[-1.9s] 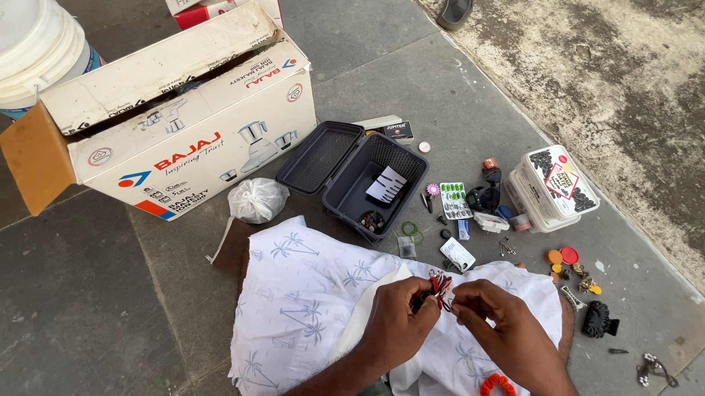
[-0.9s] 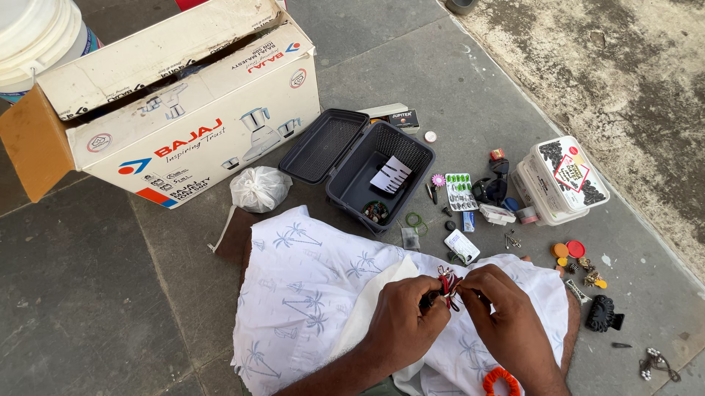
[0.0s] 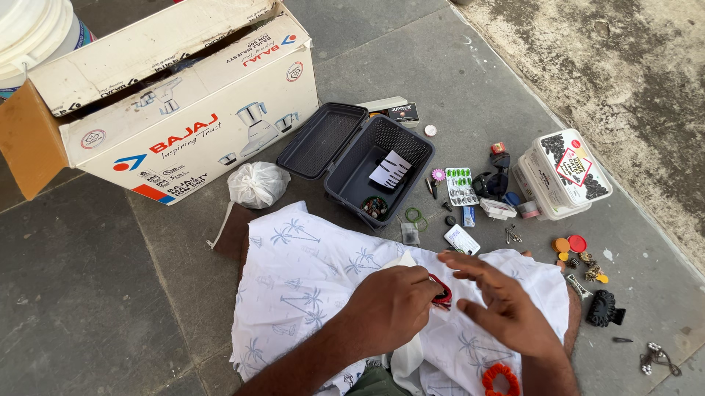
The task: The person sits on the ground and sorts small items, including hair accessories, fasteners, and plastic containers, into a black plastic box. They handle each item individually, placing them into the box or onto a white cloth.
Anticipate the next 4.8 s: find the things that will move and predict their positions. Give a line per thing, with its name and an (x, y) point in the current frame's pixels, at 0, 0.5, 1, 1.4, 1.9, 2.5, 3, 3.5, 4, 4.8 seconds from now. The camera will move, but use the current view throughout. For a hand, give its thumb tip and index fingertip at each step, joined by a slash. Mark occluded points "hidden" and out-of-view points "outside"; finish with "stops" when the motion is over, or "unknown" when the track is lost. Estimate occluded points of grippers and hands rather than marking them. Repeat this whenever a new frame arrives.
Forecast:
bunch of red and black hair ties: (439, 293) (418, 283) (388, 159) (381, 149) stops
left hand: (427, 309)/(431, 298) (401, 279)/(404, 266) (365, 172)/(361, 161) (374, 166)/(375, 160) (378, 158)/(380, 153) (381, 172)/(383, 150) (386, 186)/(390, 171) (387, 184)/(383, 172) (387, 186)/(380, 177) (392, 175)/(384, 164)
right hand: (461, 306)/(450, 267) (408, 302)/(399, 289) (400, 159)/(392, 156) (379, 149)/(379, 147) (376, 129)/(372, 138) (458, 132)/(451, 133) (446, 202)/(459, 193) (454, 195)/(461, 181) (483, 177)/(486, 166) (455, 188)/(468, 166)

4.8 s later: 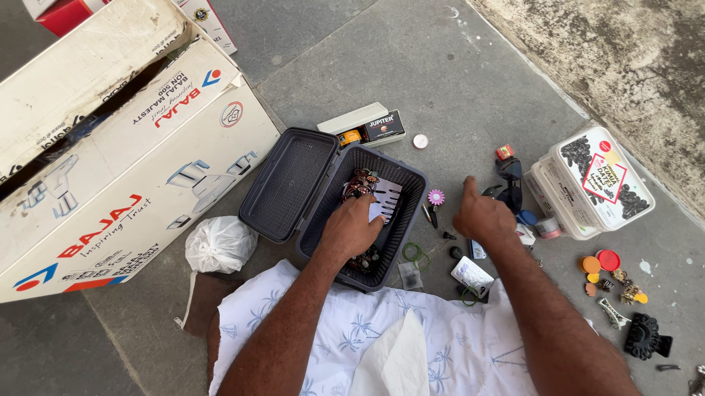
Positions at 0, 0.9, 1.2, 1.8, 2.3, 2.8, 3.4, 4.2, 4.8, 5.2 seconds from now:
blister pack of green capsules: hidden (418, 207) (429, 197) (437, 174) (417, 200) (399, 224) (404, 208) stops
left hand: (381, 220)/(370, 201) (392, 210)/(398, 204) (384, 208)/(387, 198) (379, 199)/(374, 191) (386, 230)/(378, 222) (396, 235)/(391, 231) (399, 226)/(392, 227) (393, 213)/(388, 219) (406, 217)/(387, 224) (406, 220)/(386, 228)
right hand: (461, 218)/(473, 183) (435, 212)/(436, 213) (447, 200)/(447, 201) (457, 176)/(459, 169) (400, 224)/(385, 212) (411, 215)/(399, 210) (451, 183)/(445, 180) (441, 212)/(439, 208) (437, 214)/(438, 205) (439, 215)/(446, 211)

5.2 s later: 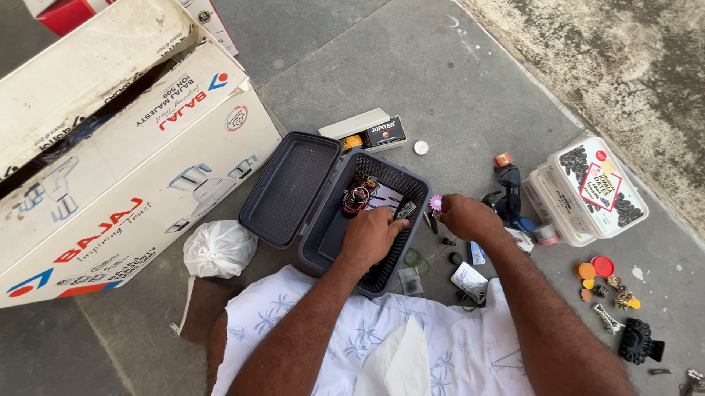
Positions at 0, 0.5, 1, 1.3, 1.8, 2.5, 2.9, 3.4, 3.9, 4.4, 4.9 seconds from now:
small red and orange box: (503, 160) (459, 165) (414, 171) (387, 175) (361, 206) (330, 245) stops
small round red and white container: (421, 147) (421, 147) (421, 147) (421, 147) (421, 147) (422, 144) (427, 145) (422, 233) (421, 237) stops
left hand: (408, 223)/(387, 232) (402, 216)/(386, 222) (390, 195)/(380, 201) (336, 165)/(336, 172) (326, 167)/(327, 172) (329, 165)/(330, 172) (340, 168)/(342, 175) (415, 237)/(424, 222) (414, 247)/(420, 230) stops
right hand: (440, 219)/(446, 214) (484, 167)/(485, 164) (482, 147)/(483, 143) (389, 184)/(393, 175) (333, 243)/(330, 240) (423, 155)/(417, 139) (425, 151)/(427, 139) (425, 249)/(420, 225) (422, 256)/(419, 231) (427, 258)/(424, 232) (429, 258)/(426, 231)

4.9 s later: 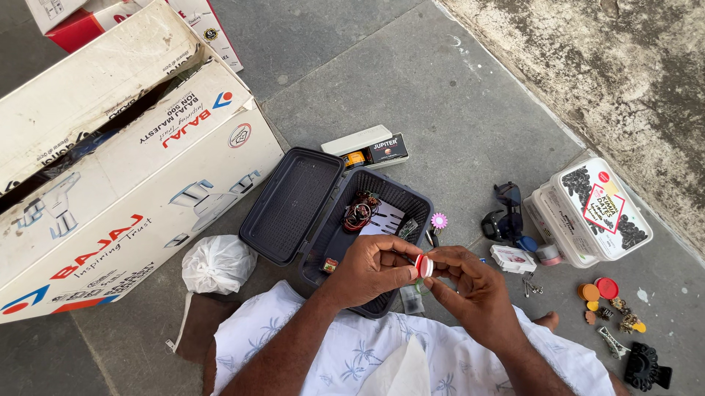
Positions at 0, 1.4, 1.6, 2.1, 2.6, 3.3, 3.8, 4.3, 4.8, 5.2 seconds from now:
small round red and white container: (424, 266) (421, 266) (407, 268) hidden hidden hidden hidden hidden (322, 264) (322, 264)
small black cone-shaped piece: (448, 261) (448, 261) (448, 261) (448, 261) (448, 261) (448, 261) (448, 261) (441, 249) (432, 234) (407, 240)
left hand: (413, 273)/(421, 257) (360, 213)/(356, 239) (292, 196)/(302, 196) (323, 195)/(317, 186) (326, 197)/(322, 189) (332, 200)/(330, 192) (347, 205)/(343, 200) (350, 205)/(346, 200) (385, 231)/(382, 226) (404, 250)/(404, 234)
right hand: (430, 285)/(428, 257) (425, 276)/(420, 260) (409, 274)/(400, 262) (334, 261)/(336, 253) (336, 269)/(341, 263) (337, 265)/(340, 263) (450, 229)/(452, 228) (445, 267)/(445, 251) (436, 243)/(433, 227) (408, 251)/(407, 240)

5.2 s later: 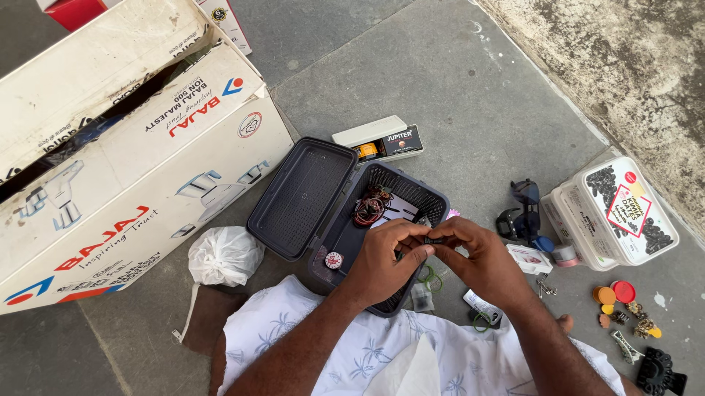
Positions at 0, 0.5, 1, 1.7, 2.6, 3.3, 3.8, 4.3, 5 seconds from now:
small round black object: (478, 318) (478, 318) (478, 318) (478, 318) (478, 318) (478, 318) (581, 326) (551, 309) hidden
left hand: (430, 251)/(429, 233) (422, 247)/(423, 234) (421, 238)/(423, 240) (344, 191)/(342, 195) (362, 202)/(356, 200) (343, 208)/(338, 204) (349, 209)/(344, 202) (350, 204)/(347, 199) (333, 190)/(335, 189)
right hand: (432, 251)/(430, 239) (439, 246)/(431, 234) (435, 241)/(428, 240) (376, 256)/(375, 248) (351, 263)/(352, 258) (598, 332)/(591, 322) (626, 340)/(630, 336) (583, 319)/(580, 311) (346, 239)/(349, 238)

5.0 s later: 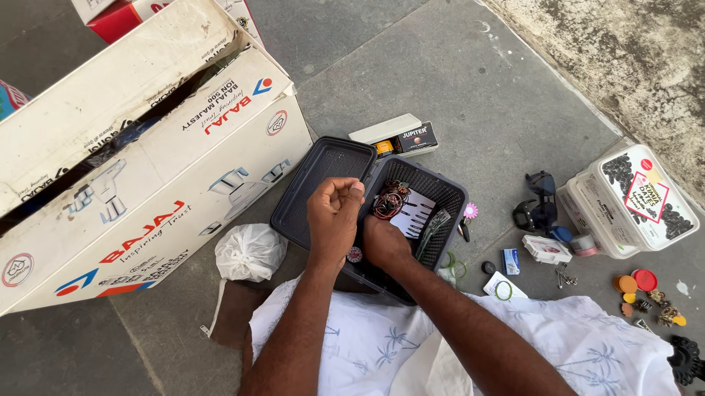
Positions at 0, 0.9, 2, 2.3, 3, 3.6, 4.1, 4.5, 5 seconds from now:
bunch of green rings: (453, 264) (453, 264) (466, 255) (488, 245) (463, 254) (464, 253) (443, 245) (434, 235) (425, 231)
small clear plastic pouch: (446, 277) (446, 277) (446, 277) (446, 277) (446, 277) (446, 277) (446, 277) (446, 279) (472, 263)
left hand: (359, 185)/(360, 184) (382, 191)/(383, 191) (386, 198)/(384, 196) (438, 243)/(432, 223) (455, 262)/(463, 247) (461, 257)/(465, 228) (453, 250)/(451, 227) (443, 242)/(437, 220) (443, 239)/(441, 225)
right hand: (368, 236)/(371, 235) (476, 258)/(473, 258) (470, 263)/(472, 255) (492, 262)/(485, 248) (481, 261)/(473, 240) (479, 255)/(475, 237) (471, 251)/(468, 248) (460, 281)/(446, 262) (476, 269)/(479, 267)

